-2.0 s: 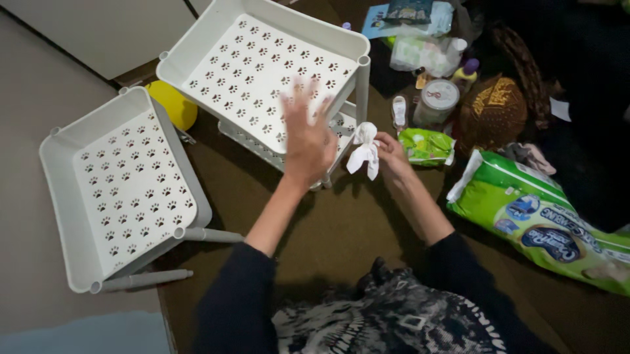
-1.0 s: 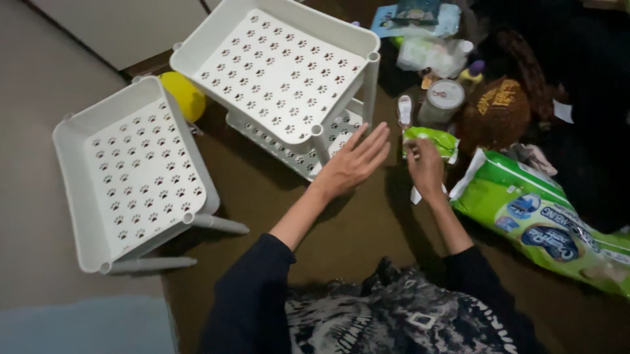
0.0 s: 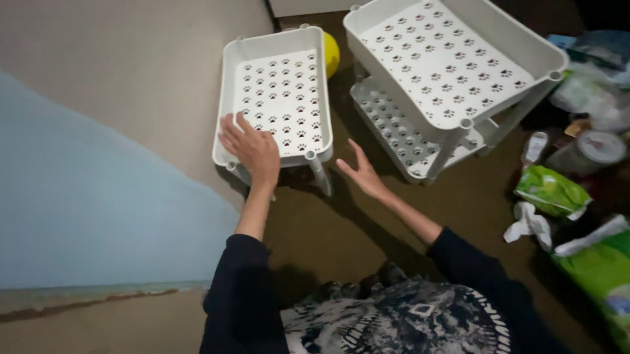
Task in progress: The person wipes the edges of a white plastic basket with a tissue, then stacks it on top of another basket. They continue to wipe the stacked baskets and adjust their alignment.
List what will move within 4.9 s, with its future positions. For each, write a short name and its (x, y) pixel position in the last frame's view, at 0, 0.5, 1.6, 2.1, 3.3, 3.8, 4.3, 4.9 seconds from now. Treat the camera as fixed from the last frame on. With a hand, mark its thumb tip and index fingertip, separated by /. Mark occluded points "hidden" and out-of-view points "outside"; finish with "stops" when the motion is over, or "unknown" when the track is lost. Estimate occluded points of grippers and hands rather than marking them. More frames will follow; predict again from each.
white two-tier plastic basket rack: (448, 71) (448, 71) (426, 67) (418, 64) (433, 71) (439, 71) (435, 75) (440, 69)
left hand: (261, 133)/(241, 113) (225, 150)/(201, 145) (317, 124)/(313, 110) (313, 132)/(310, 120) (351, 129)/(352, 111) (351, 130)/(354, 111) (345, 126)/(353, 114) (363, 110)/(361, 95)
right hand: (339, 162)/(351, 138) (326, 137)/(334, 131) (403, 131)/(393, 114) (389, 129)/(399, 103) (371, 138)/(389, 114) (372, 137)/(389, 110) (369, 141)/(389, 115) (403, 128)/(414, 98)

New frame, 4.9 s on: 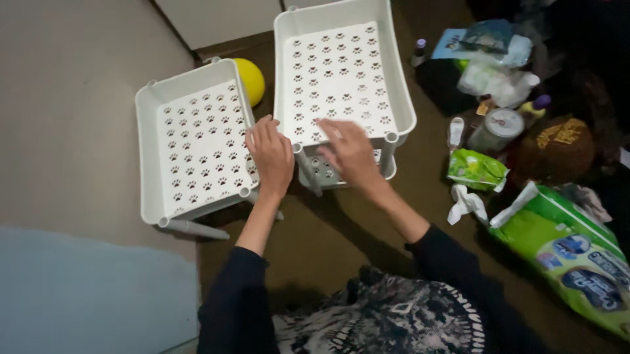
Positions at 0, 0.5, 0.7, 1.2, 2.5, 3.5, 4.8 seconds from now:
white two-tier plastic basket rack: (340, 87) (337, 85) (340, 83) (345, 89) (365, 97) (347, 90) (338, 88)
left hand: (281, 136)/(275, 123) (278, 113)/(268, 103) (280, 114)/(281, 111) (277, 122)/(276, 123) (274, 109)/(287, 95) (279, 117)/(277, 100) (273, 141)/(281, 114)
right hand: (322, 146)/(323, 118) (399, 90)/(403, 84) (402, 90)/(402, 84) (410, 105)/(410, 94) (441, 134)/(440, 122) (418, 104)/(416, 96) (358, 149)/(346, 138)

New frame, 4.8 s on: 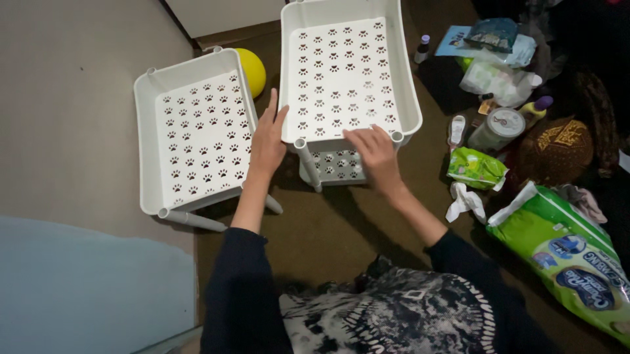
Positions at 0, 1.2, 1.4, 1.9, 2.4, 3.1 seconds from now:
white two-tier plastic basket rack: (345, 81) (387, 76) (384, 76) (380, 81) (358, 75) (348, 76)
left hand: (276, 133)/(285, 106) (392, 155)/(373, 123) (397, 155)/(368, 124) (372, 152)/(342, 120) (304, 141)/(313, 112) (277, 129)/(282, 97)
right hand: (361, 143)/(350, 132) (456, 105)/(445, 102) (451, 107)/(442, 100) (435, 132)/(422, 113) (367, 136)/(349, 126) (342, 134)/(324, 120)

